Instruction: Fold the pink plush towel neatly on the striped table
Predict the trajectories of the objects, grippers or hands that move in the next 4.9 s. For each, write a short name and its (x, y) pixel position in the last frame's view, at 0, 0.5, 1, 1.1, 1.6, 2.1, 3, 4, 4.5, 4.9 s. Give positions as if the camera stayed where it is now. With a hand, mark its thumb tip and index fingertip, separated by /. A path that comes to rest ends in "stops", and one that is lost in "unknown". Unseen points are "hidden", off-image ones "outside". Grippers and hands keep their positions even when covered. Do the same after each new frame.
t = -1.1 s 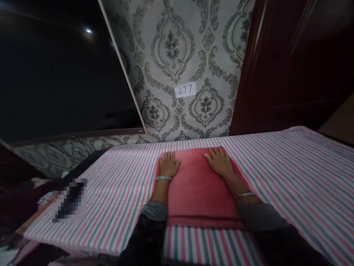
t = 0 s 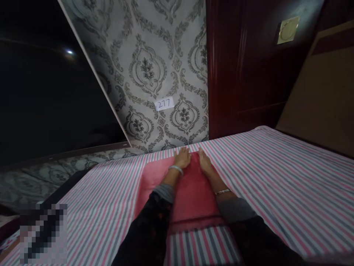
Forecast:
pink plush towel: (180, 188) (180, 188) (180, 188) (180, 188) (180, 188) (180, 188) (180, 188) (179, 178) (186, 193) (190, 200)
left hand: (190, 156)/(189, 150) (174, 161)/(172, 158) (156, 166)/(152, 159) (176, 170)/(173, 159) (185, 190)/(179, 175) (157, 197)/(153, 185) (158, 226)/(154, 201) (136, 192)/(140, 181) (137, 152)/(137, 151) (155, 164)/(153, 166)
right hand: (200, 152)/(197, 148) (197, 155)/(195, 152) (199, 152)/(196, 151) (200, 152)/(197, 151) (199, 152)/(196, 151) (201, 148)/(198, 146) (209, 157)/(201, 153) (227, 189)/(216, 176) (208, 138)/(206, 131) (203, 157)/(204, 160)

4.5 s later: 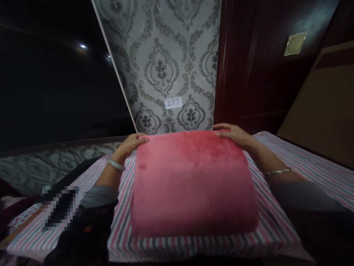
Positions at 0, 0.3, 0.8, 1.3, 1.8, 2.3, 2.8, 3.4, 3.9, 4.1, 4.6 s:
pink plush towel: (191, 181) (192, 191) stops
left hand: (151, 142)/(150, 141) (163, 156)/(161, 158) (162, 159)/(160, 162) unknown
right hand: (215, 135)/(212, 129) (206, 154)/(207, 157) (211, 155)/(210, 157) (228, 188)/(221, 181) (229, 194)/(223, 185) (204, 159)/(200, 150) (197, 161)/(198, 159) (202, 155)/(202, 151) (220, 151)/(214, 146) (216, 151)/(211, 148) unknown

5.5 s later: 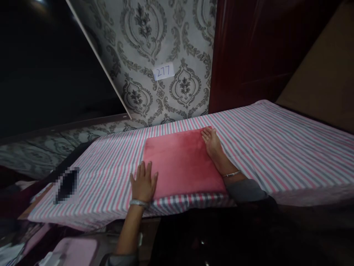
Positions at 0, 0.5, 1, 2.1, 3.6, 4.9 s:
left hand: (154, 174)/(150, 163) (216, 174)/(211, 158) (175, 185)/(166, 170) (196, 139)/(199, 134) (204, 125)/(209, 132) (184, 142)/(180, 135)
right hand: (215, 129)/(205, 126) (220, 133)/(209, 130) (221, 134)/(209, 132) (195, 165)/(190, 153) (210, 166)/(200, 154) (188, 140)/(187, 133)

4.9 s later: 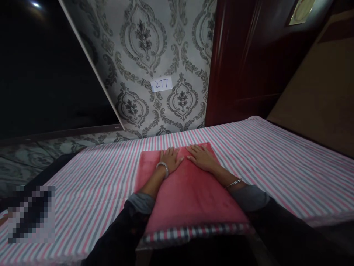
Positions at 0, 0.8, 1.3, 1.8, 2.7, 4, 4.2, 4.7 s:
pink plush towel: (184, 185) (184, 185) (184, 185) (182, 186) (172, 150) (173, 167) stops
left hand: (182, 158)/(178, 149) (171, 155)/(166, 148) (162, 157)/(157, 150) (148, 161)/(140, 155) (133, 133)/(130, 130) (162, 176)/(157, 162) (161, 178)/(156, 164) (181, 187)/(179, 169)
right hand: (187, 156)/(185, 148) (197, 154)/(195, 145) (198, 154)/(198, 146) (202, 153)/(204, 144) (205, 126)/(206, 123) (192, 180)/(189, 164) (194, 182)/(191, 166) (190, 162)/(186, 152)

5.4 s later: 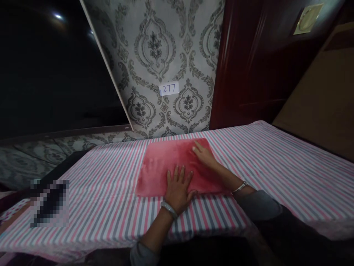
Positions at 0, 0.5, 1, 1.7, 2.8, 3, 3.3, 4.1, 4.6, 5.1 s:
left hand: (193, 191)/(193, 171) (195, 175)/(194, 164) (195, 163)/(191, 154) (186, 144)/(186, 137) (155, 150)/(149, 145) (196, 171)/(192, 158) (207, 179)/(201, 165) (143, 178)/(140, 172) (146, 178)/(141, 170) (143, 177)/(140, 170)
right hand: (193, 147)/(191, 140) (215, 147)/(207, 139) (215, 148)/(207, 140) (217, 135)/(212, 129) (211, 138)/(206, 135) (214, 139)/(208, 135) (210, 150)/(206, 144) (216, 166)/(216, 157) (219, 175)/(218, 168) (218, 175)/(221, 168)

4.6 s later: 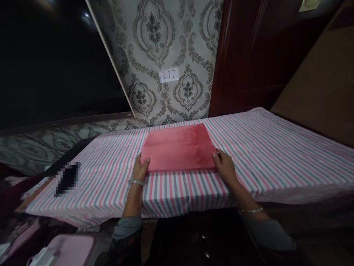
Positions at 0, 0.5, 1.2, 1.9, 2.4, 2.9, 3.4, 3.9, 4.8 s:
pink plush towel: (178, 148) (177, 148) (176, 147) (179, 147) (179, 148) (178, 147) (179, 156) stops
left hand: (148, 158)/(143, 152) (146, 157)/(143, 153) (144, 157)/(145, 156) (149, 162)/(150, 160) (145, 159)/(145, 157) (149, 158)/(146, 154) (143, 164)/(140, 160) (150, 150)/(145, 157) (142, 174)/(140, 182)
right hand: (213, 154)/(213, 149) (213, 154)/(216, 149) (210, 158)/(214, 149) (213, 157)/(214, 159) (213, 157)/(217, 151) (209, 152)/(212, 145) (215, 154)/(217, 148) (205, 144)/(207, 147) (225, 168)/(223, 166)

